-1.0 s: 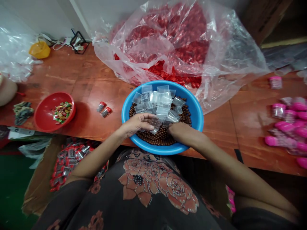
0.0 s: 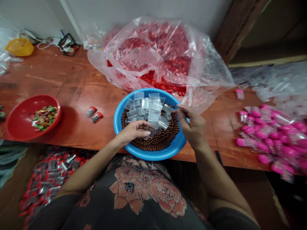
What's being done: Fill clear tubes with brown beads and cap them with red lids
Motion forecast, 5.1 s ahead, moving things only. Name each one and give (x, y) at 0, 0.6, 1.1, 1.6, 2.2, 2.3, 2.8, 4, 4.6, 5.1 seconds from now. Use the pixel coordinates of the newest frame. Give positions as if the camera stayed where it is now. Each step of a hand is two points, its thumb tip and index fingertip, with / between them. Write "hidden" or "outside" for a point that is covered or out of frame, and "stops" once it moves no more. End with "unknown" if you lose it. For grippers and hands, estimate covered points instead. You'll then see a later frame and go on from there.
clear plastic tube: (152, 130) (149, 130) (153, 126) (149, 128) (150, 129) (149, 130) (150, 131) (148, 136) (148, 132) (146, 132)
red plastic lid: hidden hidden (192, 99) (157, 125) (154, 126) (153, 127) (154, 127) (150, 130) (150, 126) (149, 123)
left hand: (151, 135)/(152, 128) (153, 129)/(152, 125) (154, 128)/(156, 121) (151, 132)/(154, 123) (148, 134)/(152, 124) (148, 134)/(152, 125) (150, 135)/(154, 124) (142, 121)/(150, 119) (144, 123)/(147, 116) (148, 126)/(152, 119)
right hand: (178, 114)/(176, 105) (173, 93)/(175, 91) (192, 103)/(189, 92) (158, 130)/(153, 120) (157, 134)/(153, 125) (158, 135)/(152, 128) (151, 139)/(152, 125) (145, 140)/(153, 118) (141, 142)/(145, 122) (142, 142)/(146, 121)

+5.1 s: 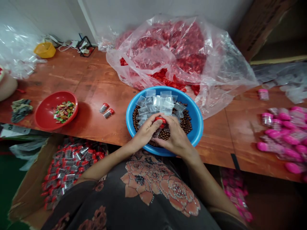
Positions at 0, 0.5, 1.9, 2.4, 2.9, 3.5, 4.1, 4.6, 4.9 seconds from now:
clear plastic tube: (158, 128) (157, 133) (110, 117) stops
red plastic lid: (161, 119) (158, 126) (114, 114) stops
clear plastic tube: hidden hidden hidden (159, 125) (158, 135) (170, 135) (176, 132) (182, 128) (176, 127)
red plastic lid: hidden hidden hidden hidden hidden (218, 130) (215, 134) (217, 137) (188, 120)
left hand: (163, 120)/(166, 114) (160, 116)/(161, 112) (157, 134)/(158, 137) (162, 129)/(161, 126) (159, 135)/(158, 133) (171, 137)/(171, 136) (175, 138)/(175, 134) (177, 134)/(181, 130) (173, 132)/(176, 126)
right hand: (155, 137)/(161, 115) (153, 140)/(156, 121) unknown

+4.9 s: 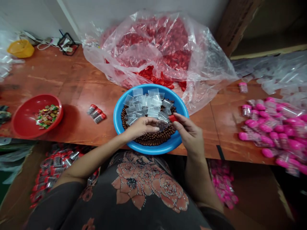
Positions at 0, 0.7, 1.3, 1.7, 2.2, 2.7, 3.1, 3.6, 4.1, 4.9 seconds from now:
clear plastic tube: (163, 125) (158, 125) (157, 125) (155, 126) (157, 125) (149, 131) (138, 122) (141, 125) (140, 125) (148, 128)
red plastic lid: (172, 118) (167, 118) (161, 120) (158, 121) (158, 118) (151, 123) (140, 113) (143, 117) (143, 117) (152, 122)
left hand: (159, 131)/(162, 124) (151, 129)/(156, 123) (151, 130)/(156, 123) (150, 130)/(154, 123) (151, 129)/(154, 122) (146, 112)/(156, 120) (127, 104)/(143, 110) (133, 108)/(147, 114) (133, 109)/(145, 116) (139, 110)/(156, 121)
right hand: (174, 124)/(175, 114) (163, 124)/(164, 112) (160, 127)/(158, 118) (160, 129)/(155, 120) (153, 132)/(156, 115) (147, 138)/(155, 113) (156, 139)/(152, 141) (155, 140)/(155, 145) (154, 138)/(151, 139) (161, 123)/(159, 121)

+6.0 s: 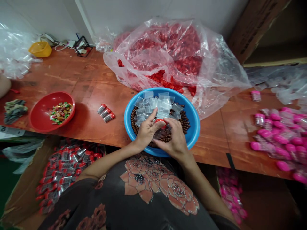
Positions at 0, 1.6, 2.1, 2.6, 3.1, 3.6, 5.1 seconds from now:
clear plastic tube: (159, 131) hidden (111, 122) stops
red plastic lid: (161, 121) hidden (116, 118) stops
clear plastic tube: hidden hidden hidden (155, 126) (153, 136) (166, 138) (165, 128)
red plastic lid: hidden hidden hidden (189, 98) (209, 114) (207, 131) (178, 123)
left hand: (163, 121)/(159, 108) (116, 115)/(115, 115) (143, 133)/(150, 139) (155, 132)/(157, 126) (151, 137)/(151, 135) (164, 138)/(165, 138) (163, 134)/(166, 129)
right hand: (154, 137)/(163, 118) (205, 105)/(205, 102) (186, 94)/(193, 89) (190, 97)/(190, 99) (213, 116)/(219, 114) (208, 134)/(210, 133) (181, 119)/(187, 107)

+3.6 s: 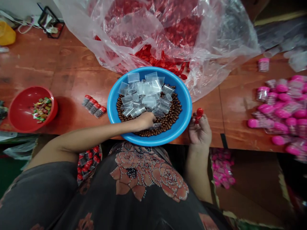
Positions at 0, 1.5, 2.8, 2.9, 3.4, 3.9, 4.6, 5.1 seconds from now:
clear plastic tube: (155, 125) (149, 117) (140, 117) (140, 119) (131, 109) (128, 107) (144, 118) (142, 118)
red plastic lid: (199, 114) (162, 109) (144, 108) (142, 108) (134, 99) (131, 95) (148, 111) (146, 109)
left hand: (154, 126)/(155, 126) (146, 124)/(152, 117) (136, 104)/(149, 107) (136, 99)/(153, 103) (127, 89)/(143, 89) (124, 83)/(143, 87) (143, 96)/(162, 112) (139, 92)/(161, 107)
right hand: (200, 117)/(202, 115) (164, 105)/(172, 89) (140, 124)/(142, 105) (139, 125)/(140, 107) (157, 111)/(154, 112) (155, 127)/(154, 130) (147, 103)/(146, 101) (148, 112)/(139, 105)

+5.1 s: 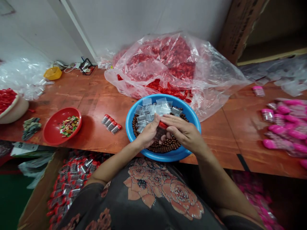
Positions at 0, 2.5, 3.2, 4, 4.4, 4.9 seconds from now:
right hand: (166, 127)/(158, 121) (155, 141)/(159, 122) (176, 126)/(183, 110) (177, 129)/(180, 116) (180, 127)/(185, 114) (192, 101)/(189, 101)

